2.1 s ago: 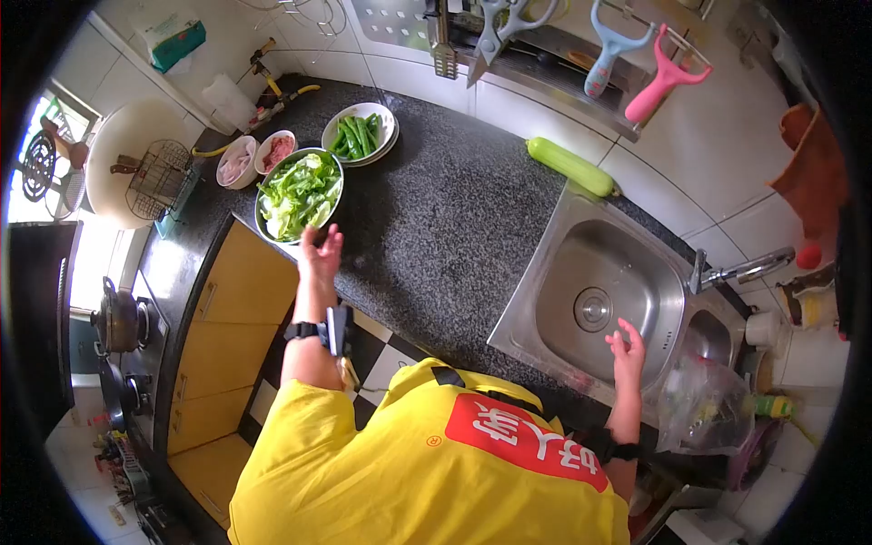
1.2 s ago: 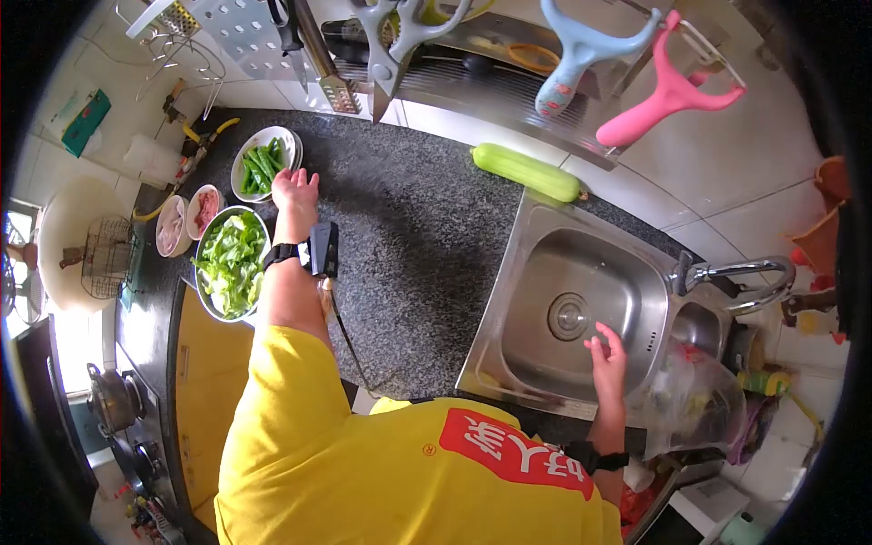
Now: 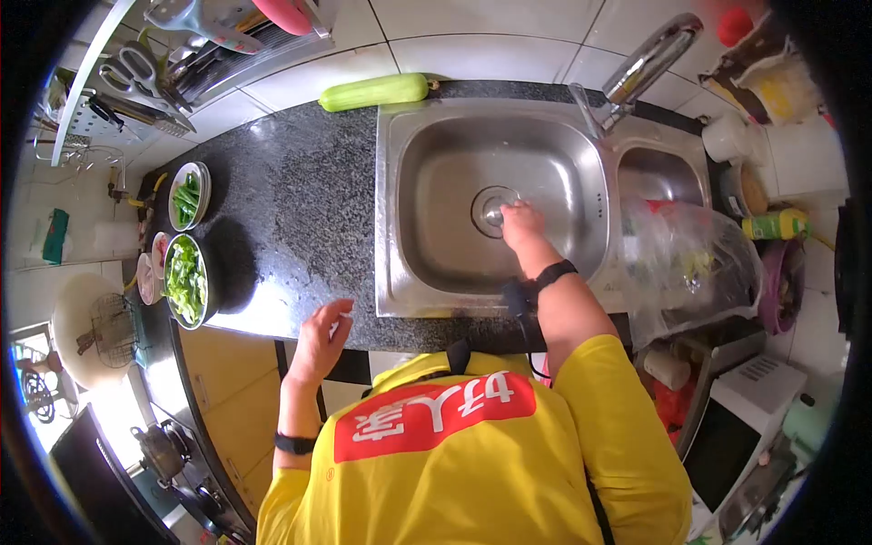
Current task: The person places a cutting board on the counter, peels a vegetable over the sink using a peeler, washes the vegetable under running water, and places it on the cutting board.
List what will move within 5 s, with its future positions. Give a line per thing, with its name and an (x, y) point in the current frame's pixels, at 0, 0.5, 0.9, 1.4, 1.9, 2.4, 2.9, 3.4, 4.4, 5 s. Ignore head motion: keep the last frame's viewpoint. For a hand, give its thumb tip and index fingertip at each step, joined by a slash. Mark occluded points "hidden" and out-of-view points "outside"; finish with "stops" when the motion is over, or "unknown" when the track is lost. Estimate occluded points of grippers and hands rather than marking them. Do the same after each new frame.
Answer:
round metal sink strainer: (495, 211) (491, 213) (493, 210) (490, 212) (489, 206) (510, 234) (478, 236) (526, 214) (783, 167) (753, 184)
left hand: (348, 320)/(350, 304) (335, 342)/(334, 329) (340, 319)/(341, 306) (335, 330)/(337, 319) (337, 320)/(340, 306) (371, 301)/(378, 290) (396, 304)/(405, 293) (435, 324)/(440, 309) (423, 319)/(426, 306) (430, 332)/(431, 322)
right hand: (505, 221)/(506, 210) (497, 211)/(497, 210) (498, 210)/(495, 206) (493, 209)/(493, 210) (495, 211)/(500, 198) (511, 248)/(517, 234) (479, 247)/(487, 230) (526, 233)/(535, 212) (782, 189)/(792, 159) (760, 186)/(762, 167)

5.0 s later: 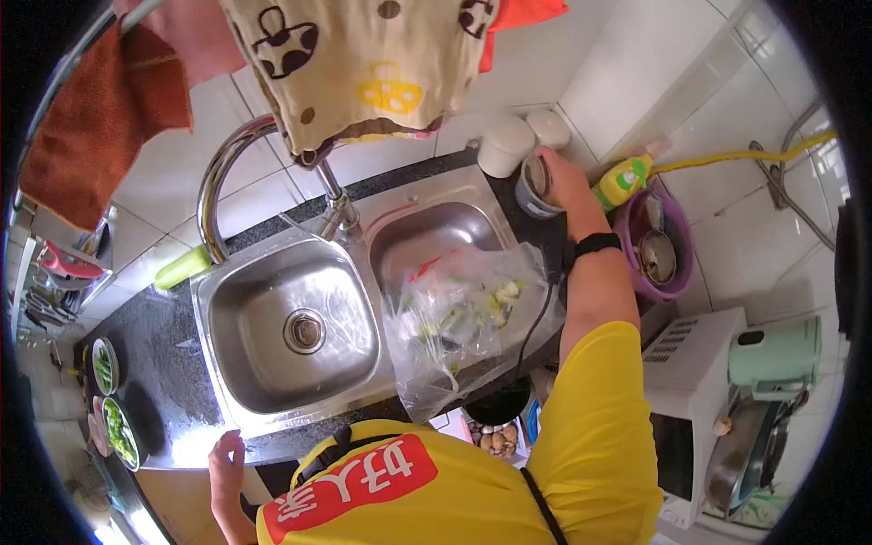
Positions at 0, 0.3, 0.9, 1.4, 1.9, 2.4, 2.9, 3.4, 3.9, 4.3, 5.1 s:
left hand: (238, 445)/(237, 438) (237, 446)/(236, 435) (234, 423)/(230, 403) (181, 460)/(177, 449) (159, 495)/(155, 486) (126, 482)/(127, 478) (100, 456)/(101, 452) (92, 394)/(98, 398) (101, 386)/(106, 391) (100, 383)/(101, 379) (106, 387)/(110, 382)
right hand: (549, 172)/(540, 151) (536, 172)/(523, 157) (250, 383)/(245, 377) (305, 400)/(292, 383) (218, 406)/(211, 397) (150, 415)/(147, 407) (135, 408)/(132, 399) (126, 394)/(126, 381) (110, 382)/(111, 366) (107, 377)/(110, 365) (118, 376)/(122, 356)

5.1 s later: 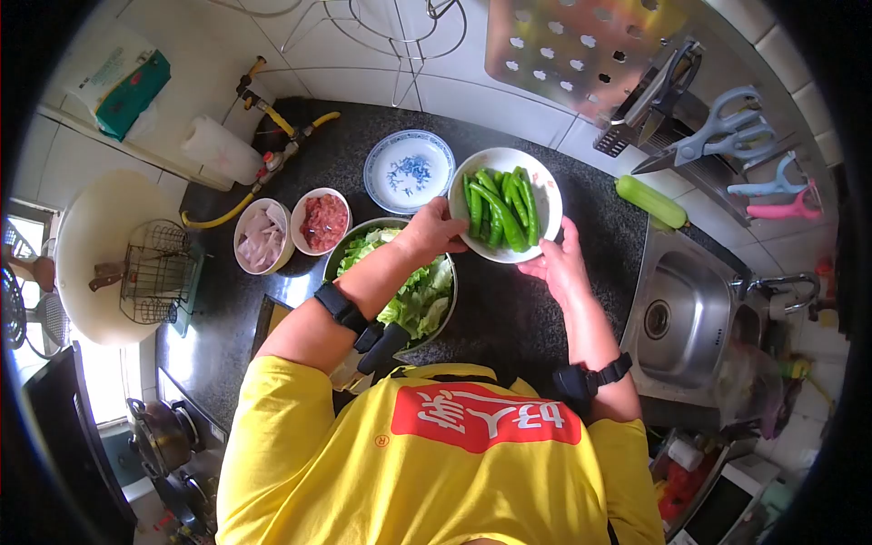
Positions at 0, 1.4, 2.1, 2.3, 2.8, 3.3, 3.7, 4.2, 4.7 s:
metal bowl of lettuce: (406, 286) (406, 286) (406, 286) (406, 286) (390, 286) (353, 270) (359, 266) (377, 274) (377, 274)
white bowl of green peppers: (504, 204) (521, 228) (524, 275) (521, 263) (516, 233) (493, 224) (515, 247) (542, 284) (571, 305)
blue and white patterned plate: (409, 172) (409, 172) (409, 172) (409, 172) (409, 172) (409, 172) (409, 172) (412, 170) (480, 188)
small bowl of red meat: (322, 221) (322, 221) (311, 176) (304, 169) stops
left hand: (468, 220)/(464, 214) (302, 279)/(316, 280) (313, 201)/(331, 202) (317, 208)/(320, 204) (331, 304)/(329, 300) (303, 304)/(302, 298) (301, 296)/(303, 297) (374, 171)/(371, 173) (424, 183)/(427, 168)
right hand: (541, 236)/(556, 216) (547, 264)/(561, 245) (543, 317)/(562, 299) (537, 307)/(557, 291) (542, 272)/(557, 253) (524, 260)/(536, 240) (543, 284)/(558, 265) (566, 325)/(582, 307) (585, 346)/(602, 331)

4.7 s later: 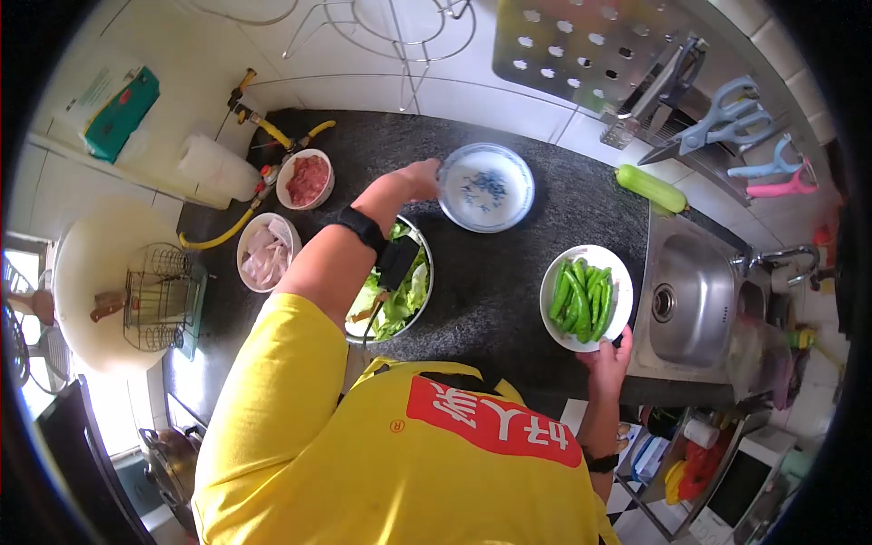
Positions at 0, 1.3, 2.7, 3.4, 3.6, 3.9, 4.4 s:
metal bowl of lettuce: (392, 286) (381, 142) stops
white bowl of green peppers: (586, 297) (466, 291) (343, 257) stops
blue and white patterned plate: (485, 188) (483, 190) (495, 189) (442, 288) (427, 296) stops
left hand: (430, 187)/(431, 172) (352, 176)/(354, 172) (345, 311)/(350, 315) (316, 385)/(323, 387) (302, 375)/(307, 377) (288, 350)/(292, 355) (406, 344)/(408, 331)
right hand: (603, 336)/(617, 320) (511, 311)/(521, 284) (515, 216)/(533, 205) (480, 305)/(490, 271) (463, 310)/(476, 280) (504, 325)/(526, 301) (800, 348)/(799, 336)

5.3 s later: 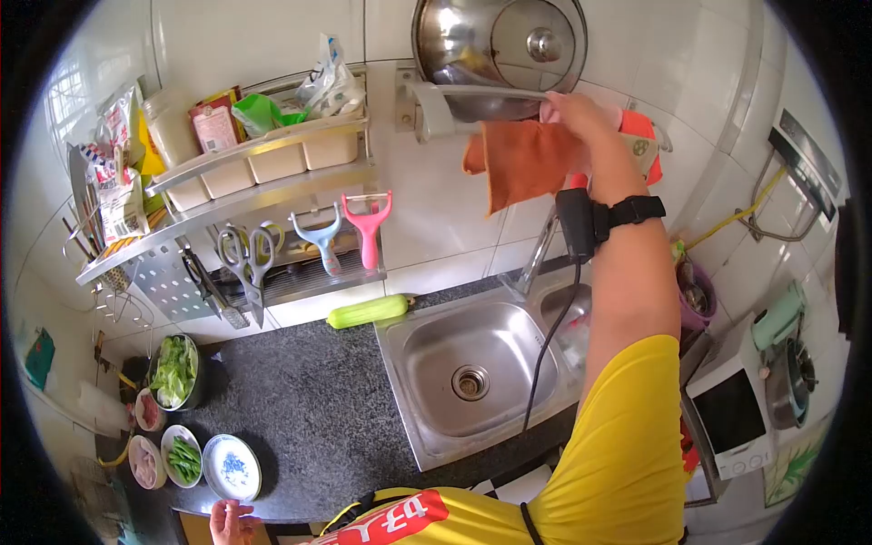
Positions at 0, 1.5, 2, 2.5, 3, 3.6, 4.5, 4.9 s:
blue and white patterned plate: (232, 469) (232, 469) (232, 469) (232, 469) (234, 469) (177, 523) (149, 516) (149, 515)
pink cloth: (572, 116) (280, 433) (288, 427) (279, 439) (254, 459) (230, 484) stops
left hand: (231, 506)/(236, 503) (237, 418)/(243, 407) (267, 466)/(272, 458) (226, 503)/(234, 506) (234, 495)/(229, 488) outside/(186, 543) (155, 536)/(155, 534) (146, 537)/(151, 539)
right hand: (546, 88)/(550, 106) (350, 389)/(340, 388) (359, 453)/(356, 445) (314, 451)/(286, 432) (305, 486)/(282, 465) (290, 462)/(275, 449) (87, 474)/(80, 471) unknown

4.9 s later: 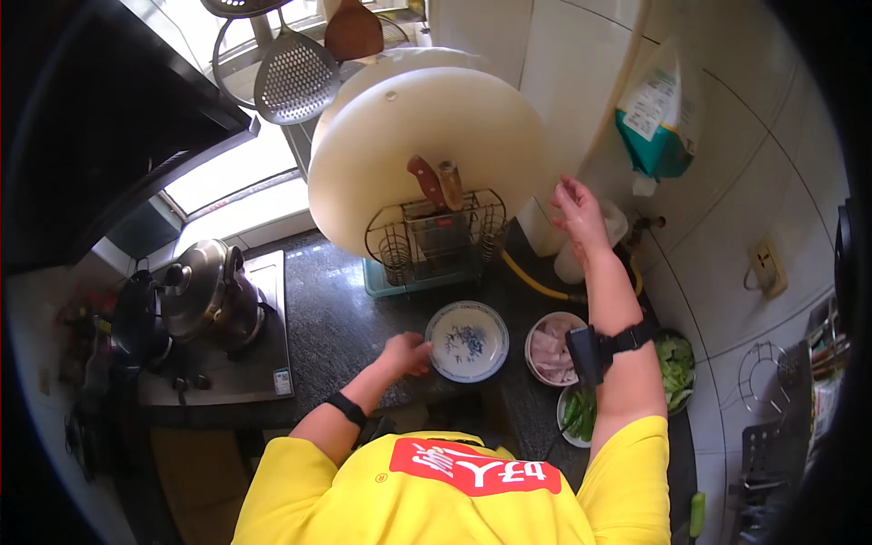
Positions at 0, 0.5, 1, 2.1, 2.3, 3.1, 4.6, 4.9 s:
round white cutting board: (425, 161) (426, 160) (420, 128) (704, 436) (676, 506) (619, 519) (624, 500) (624, 500)
left hand: (431, 347)/(423, 340) (341, 246)/(333, 232) (324, 217)/(323, 206) (565, 379)/(571, 368) (601, 463)/(603, 458) (594, 485)/(585, 482) (439, 365)/(438, 368) (440, 354)/(444, 355)
right hand: (556, 186)/(561, 179) (528, 154)/(541, 153) (541, 119)/(544, 124) (741, 539)/(746, 525) outside outside outside outside

